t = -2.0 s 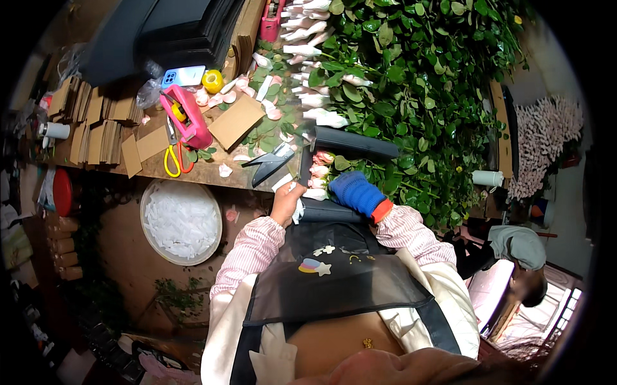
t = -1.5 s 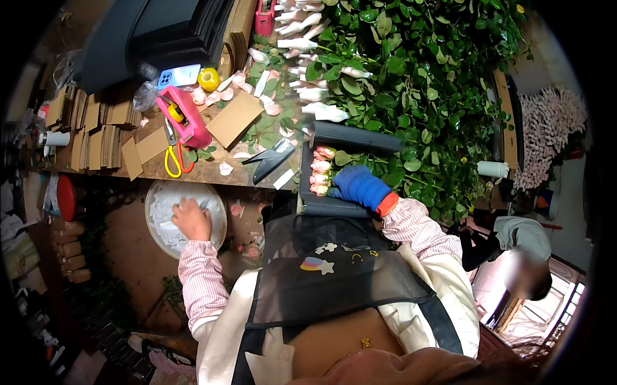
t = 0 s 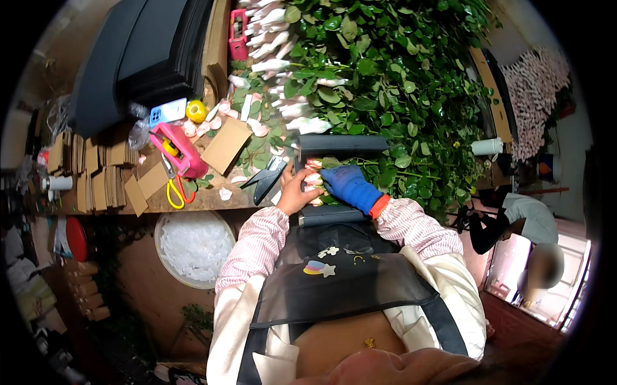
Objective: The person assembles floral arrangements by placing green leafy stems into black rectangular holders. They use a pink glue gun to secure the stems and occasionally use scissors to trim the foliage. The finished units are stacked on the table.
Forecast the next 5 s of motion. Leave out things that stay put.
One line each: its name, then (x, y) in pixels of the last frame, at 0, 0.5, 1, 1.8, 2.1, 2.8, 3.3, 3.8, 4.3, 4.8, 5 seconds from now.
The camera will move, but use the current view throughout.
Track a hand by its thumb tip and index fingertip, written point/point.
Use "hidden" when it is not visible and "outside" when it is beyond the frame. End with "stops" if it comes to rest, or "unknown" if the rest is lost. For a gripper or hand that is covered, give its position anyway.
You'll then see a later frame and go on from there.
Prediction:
black corrugated wrapping sheet: (337, 160) (337, 160) (337, 160) (337, 160) (338, 156) (334, 182) (343, 176) (345, 154) (344, 149) (348, 172) (343, 169)
brown cardboard rectangle: (227, 145) (227, 145) (227, 145) (227, 145) (227, 145) (227, 145) (227, 145) (227, 145) (224, 148) (328, 181) (320, 179)
left hand: (320, 190)/(310, 173) (317, 186)/(304, 167) (314, 174)/(305, 164) (312, 174)/(304, 166) (306, 173)/(299, 164) (295, 178)/(296, 166) (334, 199)/(340, 165) (334, 181)/(340, 159) (339, 188)/(341, 162) (332, 195)/(337, 172) (308, 188)/(312, 169)
right hand: (324, 185)/(325, 177) (323, 172)/(325, 165) (328, 173)/(326, 165) (390, 138)/(381, 133) (367, 145)/(360, 141) (348, 188)/(341, 161) (347, 208)/(342, 189) (282, 199)/(270, 181) (240, 162)/(237, 157) (335, 180)/(336, 182) (328, 179)/(335, 184)

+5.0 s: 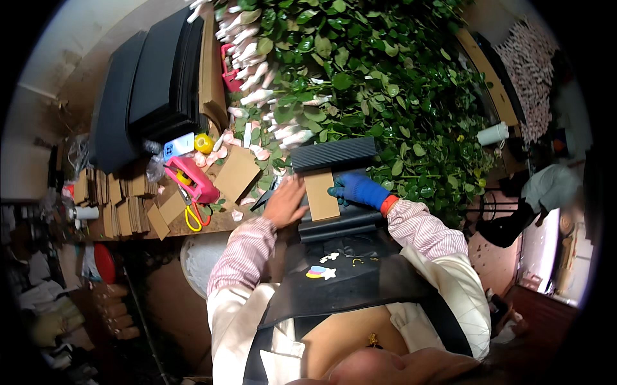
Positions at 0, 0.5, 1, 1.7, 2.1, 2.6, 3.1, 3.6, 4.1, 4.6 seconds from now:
long-stemmed pink rose: hidden hidden hidden hidden hidden (435, 73) (454, 63) (391, 201) (385, 196) (418, 211)
left hand: (310, 203)/(311, 185) (315, 203)/(317, 196) (312, 203)/(316, 196) (314, 203)/(317, 196) (313, 203)/(316, 196) (314, 203)/(317, 196) (316, 203)/(317, 196) (320, 211)/(315, 179) (319, 211)/(319, 193) (317, 209)/(317, 198)
right hand: (330, 192)/(338, 196) (364, 153)/(363, 144) (379, 145)/(374, 137) (389, 106)/(389, 95) (389, 70)/(382, 60) (442, 86)/(438, 79) (486, 78)/(477, 60) (444, 194)/(441, 187) (437, 191)/(435, 186) (421, 140)/(418, 125)

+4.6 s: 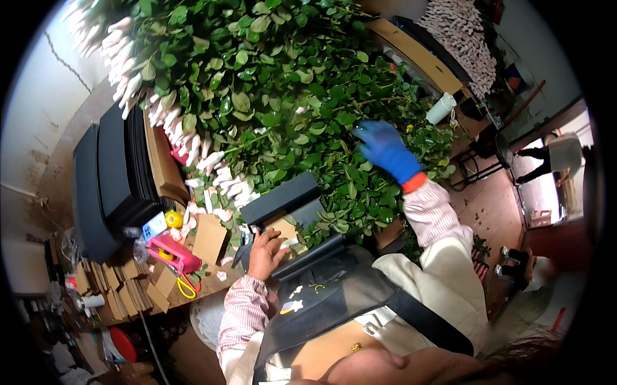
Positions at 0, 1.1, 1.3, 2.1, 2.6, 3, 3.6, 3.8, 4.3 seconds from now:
long-stemmed pink rose: hidden hidden hidden (309, 108) (348, 128) (349, 125) (309, 165) (318, 170) hidden
left hand: (287, 250)/(284, 240) (280, 245)/(278, 235) (284, 249)/(281, 234) (290, 261)/(290, 251) (290, 262)/(287, 244) stops
right hand: (362, 151)/(354, 138) (373, 211)/(361, 207) (373, 213)/(364, 209) (327, 102)/(314, 95) (350, 162)/(337, 158) (351, 119)/(348, 116) (290, 161)/(285, 152) (310, 171)/(310, 164) (307, 138)/(297, 131)

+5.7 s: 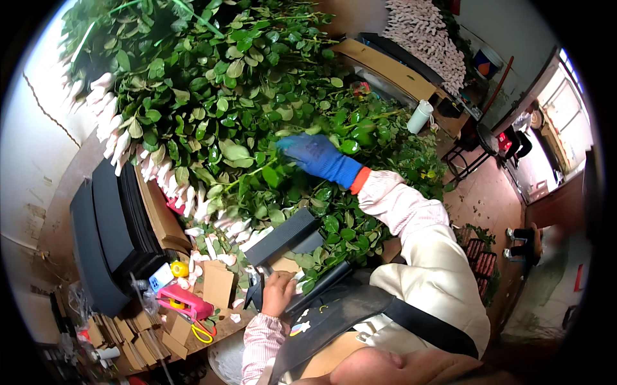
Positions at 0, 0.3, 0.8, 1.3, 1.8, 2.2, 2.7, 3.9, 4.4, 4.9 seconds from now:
long-stemmed pink rose: (284, 159) (332, 226) (334, 240) hidden hidden hidden hidden hidden hidden hidden
long-stemmed pink rose: hidden hidden (301, 163) (310, 207) (336, 218) (328, 232) hidden hidden hidden hidden
long-stemmed pink rose: hidden hidden hidden hidden hidden (292, 158) (306, 178) (309, 207) hidden hidden
long-stemmed pink rose: hidden hidden hidden hidden hidden hidden hidden hidden (292, 184) (268, 158)
left hand: (294, 283)/(294, 275) (295, 283)/(275, 263) (293, 282)/(283, 266) (289, 274)/(278, 264) (289, 274)/(271, 262) (283, 272)/(273, 265) (288, 276)/(272, 265) (292, 275)/(278, 266) stops
right hand: (293, 160)/(283, 154) (345, 217)/(337, 211) (311, 169)/(306, 162) (335, 186)/(324, 184) (358, 198)/(355, 194) (301, 158)/(297, 153) (337, 161)/(330, 157) (329, 198)/(317, 190) (299, 187)/(297, 182) (286, 144)/(268, 135)

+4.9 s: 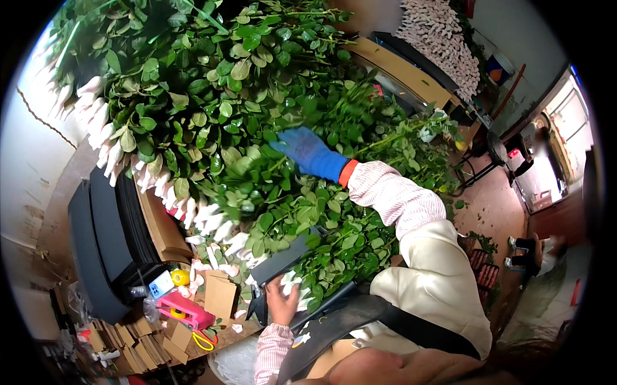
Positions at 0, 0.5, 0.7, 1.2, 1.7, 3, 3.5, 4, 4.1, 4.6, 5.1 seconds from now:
long-stemmed pink rose: (275, 168) (305, 200) hidden hidden hidden hidden hidden hidden hidden hidden hidden
long-stemmed pink rose: hidden hidden (295, 165) (291, 151) (298, 178) hidden hidden hidden hidden hidden hidden
long-stemmed pink rose: hidden hidden hidden hidden hidden (293, 162) (272, 159) (339, 235) (339, 239) (322, 249) (328, 247)
left hand: (297, 287)/(282, 278) (296, 287)/(282, 277) (296, 287)/(281, 277) (296, 287)/(281, 277) (297, 286)/(282, 277) (295, 284)/(281, 274) (294, 282)/(279, 272) (297, 281)/(288, 273) (298, 280)/(288, 272) (293, 276)/(285, 270) (269, 288)/(267, 293)
right hand: (294, 153)/(276, 144) (329, 202)/(310, 190) (310, 172)/(300, 163) (300, 135)/(291, 119) (314, 157)/(307, 152) (304, 164)/(297, 158) (286, 156)/(273, 153) (365, 223)/(352, 217) (363, 223)/(350, 217) (302, 262)/(306, 253) (306, 263)/(310, 253)

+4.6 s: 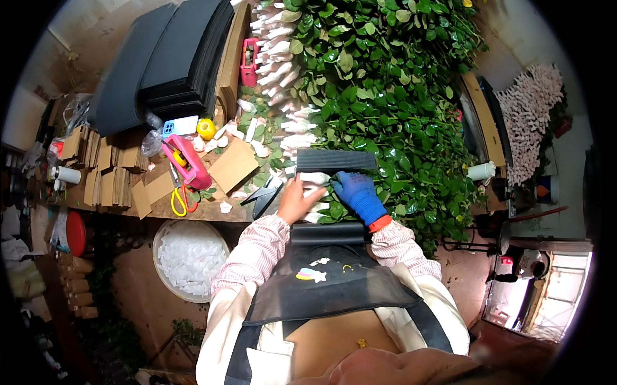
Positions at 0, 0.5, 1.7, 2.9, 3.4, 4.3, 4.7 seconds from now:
bunch of white mesh bud sleeves: hidden (281, 183) (275, 202) (289, 219) (244, 230) hidden hidden
left hand: (320, 188)/(313, 180) (289, 186)/(283, 189) (288, 199)/(282, 202) (302, 217)/(293, 217) (237, 220)/(236, 222) (310, 225)/(298, 187) (313, 215)/(303, 192)
right hand: (332, 183)/(339, 180) (332, 188)/(339, 183) (328, 206)/(334, 179) (330, 221)/(330, 209) (327, 216)/(327, 214) (321, 214)/(323, 207) (326, 201)/(328, 199)

